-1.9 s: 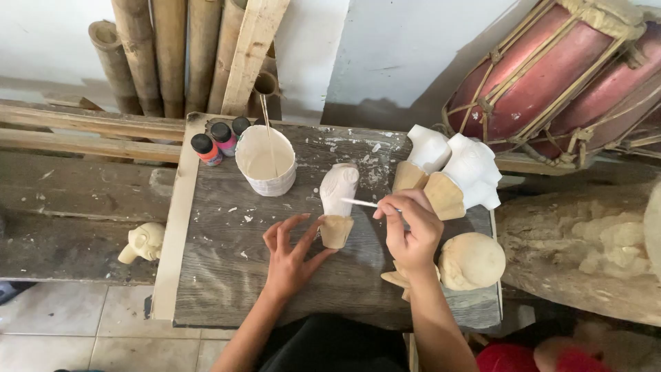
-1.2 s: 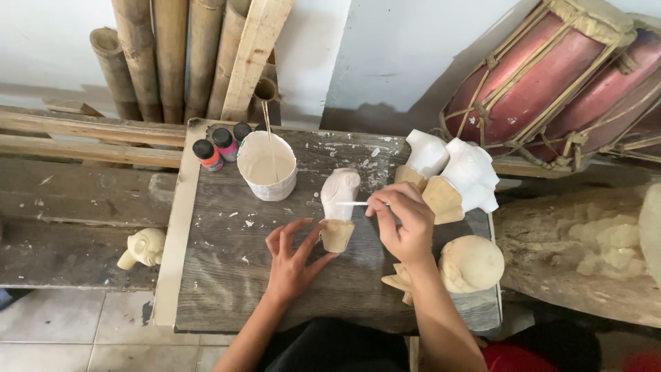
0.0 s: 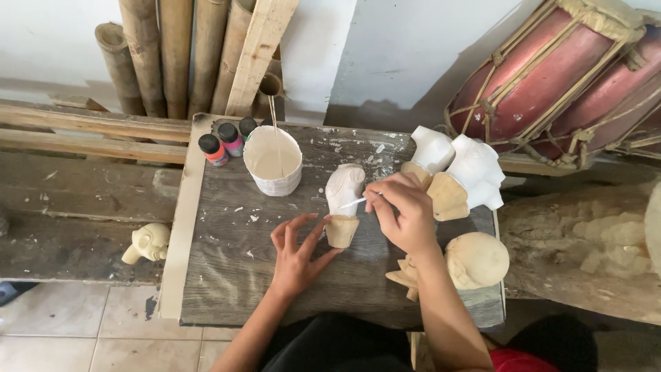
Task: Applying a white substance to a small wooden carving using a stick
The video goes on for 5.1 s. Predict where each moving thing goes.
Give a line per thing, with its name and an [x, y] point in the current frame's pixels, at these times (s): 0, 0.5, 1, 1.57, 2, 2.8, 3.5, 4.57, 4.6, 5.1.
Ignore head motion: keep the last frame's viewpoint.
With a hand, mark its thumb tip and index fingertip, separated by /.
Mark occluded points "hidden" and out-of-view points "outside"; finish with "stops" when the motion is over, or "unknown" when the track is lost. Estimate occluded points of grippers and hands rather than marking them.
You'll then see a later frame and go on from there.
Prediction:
thin white applicator stick with blue end: [370, 197] [392, 189] [381, 184] [389, 185] [406, 193] [415, 196] [423, 196] [391, 183] [386, 180] [280, 151]
left hand: [340, 249]/[328, 220] [339, 250]/[325, 221] [333, 247]/[314, 219] [333, 248]/[315, 217] [338, 246]/[319, 217] [340, 241]/[316, 215] [353, 246]/[328, 217] [337, 254]/[317, 225] [337, 253]/[317, 224] [334, 250]/[312, 224]
right hand: [370, 188]/[367, 200] [407, 184]/[396, 192] [404, 177]/[392, 182] [419, 182]/[404, 186] [446, 197]/[428, 199] [453, 199]/[434, 201] [470, 203]/[450, 205] [430, 178]/[412, 182] [426, 174]/[408, 178] [278, 144]/[281, 150]

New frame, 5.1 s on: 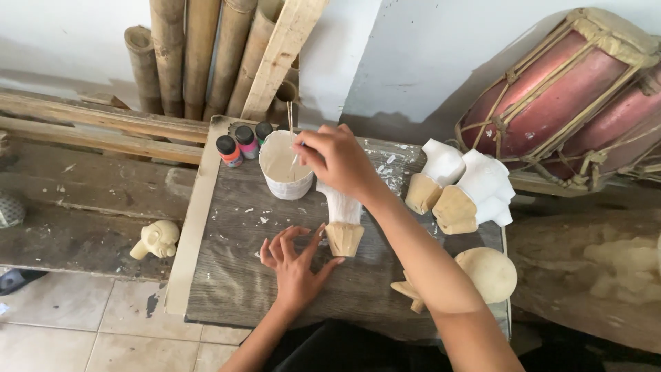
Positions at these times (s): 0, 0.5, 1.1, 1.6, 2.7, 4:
thin white applicator stick with blue end: [297, 156] [297, 157] [296, 158] [342, 154] [383, 183] [382, 186]
right hand: [296, 149]/[299, 154] [278, 158]/[281, 165] [301, 152]/[297, 159] [378, 139]/[365, 149] [409, 177]/[397, 181] [410, 178]/[399, 184]

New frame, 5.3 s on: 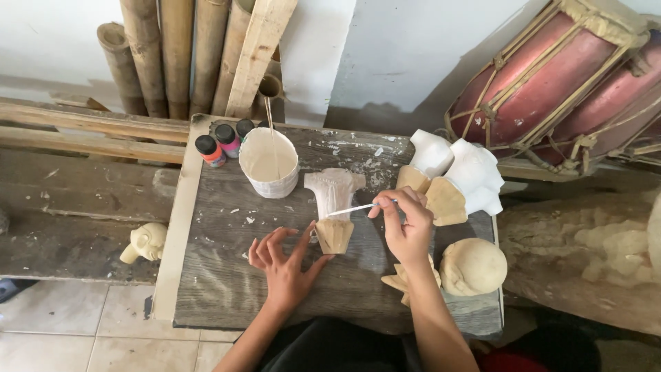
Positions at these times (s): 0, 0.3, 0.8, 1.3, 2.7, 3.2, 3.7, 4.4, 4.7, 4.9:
thin white applicator stick with blue end: [362, 207] [361, 198] [366, 194] [369, 198] [375, 198] [379, 198] [378, 196] [384, 191] [381, 203] [381, 187]
right hand: [383, 197]/[375, 205] [383, 187]/[374, 191] [395, 182]/[382, 189] [400, 186]/[388, 193] [405, 185]/[393, 194] [410, 189]/[396, 195] [408, 186]/[393, 194] [415, 180]/[401, 188] [410, 187]/[396, 196] [413, 177]/[400, 185]

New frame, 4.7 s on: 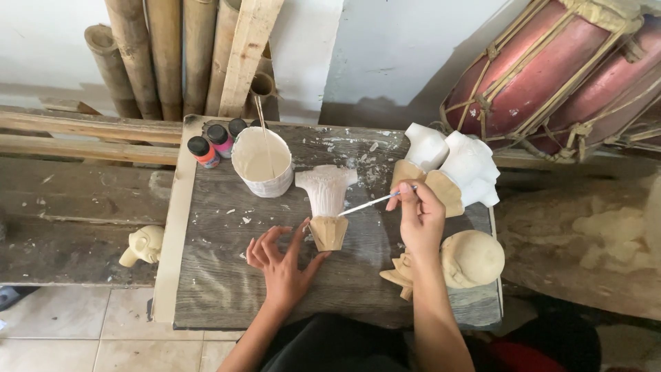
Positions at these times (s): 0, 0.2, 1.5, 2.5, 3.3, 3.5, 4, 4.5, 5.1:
thin white applicator stick with blue end: [377, 200] [377, 185] [362, 167] [353, 176] [350, 171] [352, 190] [341, 164] [353, 170] [367, 173]
right hand: [406, 184]/[392, 193] [408, 174]/[395, 182] [388, 160]/[375, 166] [377, 170]/[365, 177] [373, 163]/[362, 167] [373, 180]/[363, 185] [363, 155]/[353, 161] [378, 162]/[366, 167] [396, 167]/[382, 172]

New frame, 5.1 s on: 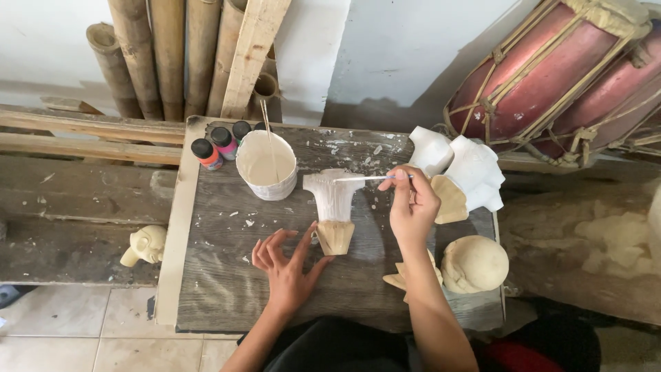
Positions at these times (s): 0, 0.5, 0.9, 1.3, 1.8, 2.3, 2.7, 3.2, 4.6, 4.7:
thin white applicator stick with blue end: [373, 178] [376, 206] [363, 198] [361, 191] [355, 194] [368, 178] [373, 180] [393, 187] hidden hidden
left hand: [332, 253]/[314, 228] [332, 253]/[314, 227] [333, 254]/[314, 228] [333, 255]/[315, 227] [332, 255]/[315, 228] [334, 254]/[313, 226] [338, 253]/[316, 224] [351, 251]/[331, 222] [352, 254]/[338, 227] [351, 254]/[336, 227]
right hand: [402, 171]/[388, 177] [404, 196]/[392, 201] [387, 182]/[376, 191] [381, 172]/[373, 183] [373, 176]/[366, 187] [392, 165]/[382, 174] [401, 170]/[387, 179] [426, 189]/[412, 189] [261, 159]/[265, 160] [257, 164]/[273, 173]

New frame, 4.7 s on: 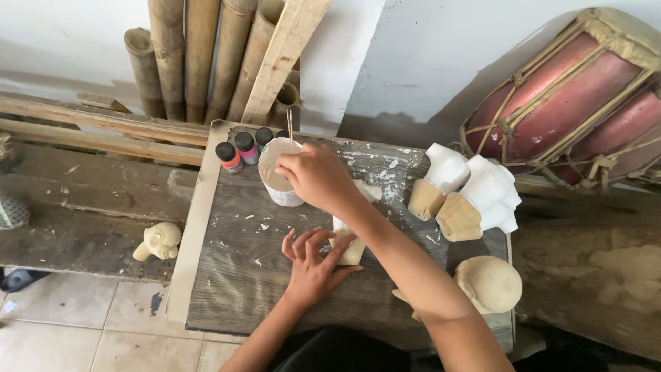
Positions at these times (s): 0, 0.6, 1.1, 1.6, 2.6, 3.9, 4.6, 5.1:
thin white applicator stick with blue end: hidden [313, 164] [363, 167] [403, 206] [397, 215] [401, 197] [402, 190] [402, 187]
left hand: [363, 264]/[351, 237] [363, 265]/[353, 236] [363, 266]/[353, 235] [358, 267]/[355, 237] [358, 266]/[356, 238] [365, 267]/[358, 234] [356, 253]/[342, 219] [356, 253]/[341, 216]
right hand: [278, 169]/[293, 179] [334, 149]/[325, 155] [401, 153]/[388, 159] [440, 192]/[425, 200] [428, 204]/[414, 211] [432, 181]/[417, 190] stops

